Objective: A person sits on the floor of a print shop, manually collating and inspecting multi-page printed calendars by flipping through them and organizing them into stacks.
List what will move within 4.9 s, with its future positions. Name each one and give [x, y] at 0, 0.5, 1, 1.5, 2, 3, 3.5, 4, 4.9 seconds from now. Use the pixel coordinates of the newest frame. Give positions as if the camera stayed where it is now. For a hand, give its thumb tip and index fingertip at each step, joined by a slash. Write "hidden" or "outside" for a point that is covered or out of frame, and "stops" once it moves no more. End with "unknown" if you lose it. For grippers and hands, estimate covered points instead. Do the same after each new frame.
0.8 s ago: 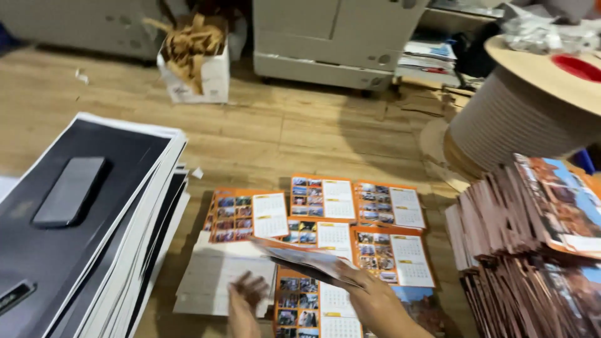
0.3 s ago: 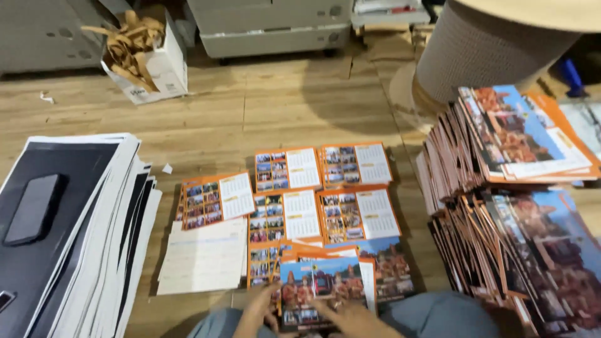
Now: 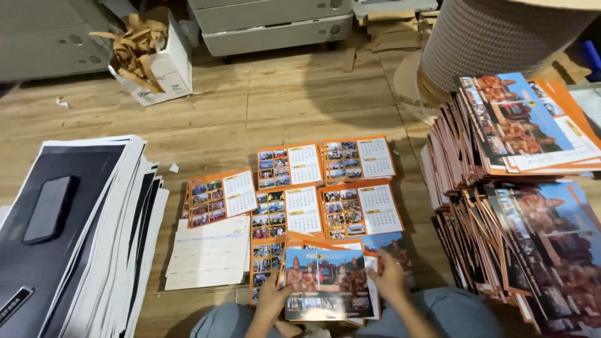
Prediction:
collated set of calendar pages: [329, 282] [332, 272] [329, 269] [333, 264] [323, 271] [498, 232] [524, 231] stops
calendar pages with blue photo cover: [391, 255] [391, 255] [391, 255] [391, 255] [391, 255] [391, 255] [391, 255] [363, 261] [388, 148]
left hand: [296, 283]/[290, 276] [290, 283]/[279, 269] [296, 277]/[288, 269] [301, 283]/[297, 266] [290, 277]/[266, 250] [258, 271]/[253, 259] [291, 293]/[268, 276] [312, 297]/[315, 272] [341, 239]/[340, 217]
right hand: [365, 268]/[373, 254] [366, 267]/[368, 245] [361, 267]/[372, 238] [363, 270]/[365, 250] [359, 274]/[358, 253] [539, 283]/[545, 267] unknown

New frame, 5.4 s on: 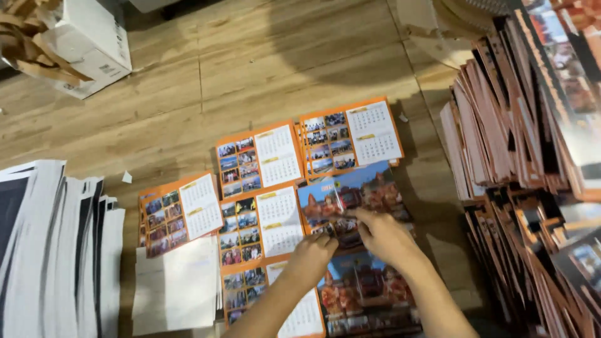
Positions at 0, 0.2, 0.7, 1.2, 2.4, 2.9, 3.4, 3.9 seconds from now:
calendar pages with blue photo cover: [352, 202] [353, 206] [442, 154] [437, 149] [293, 266] [288, 298] [296, 296] [295, 293]
left hand: [325, 264]/[332, 252] [335, 251]/[334, 248] [321, 170]/[318, 148] [319, 174]/[331, 172] [261, 337]/[251, 293] [249, 334]/[255, 331] outside outside
right hand: [364, 226]/[347, 212] [358, 231]/[352, 224] [458, 197]/[477, 193] [448, 186]/[469, 169] [313, 290]/[291, 275] [302, 317]/[295, 307] [293, 323]/[290, 313] [291, 324]/[290, 315]

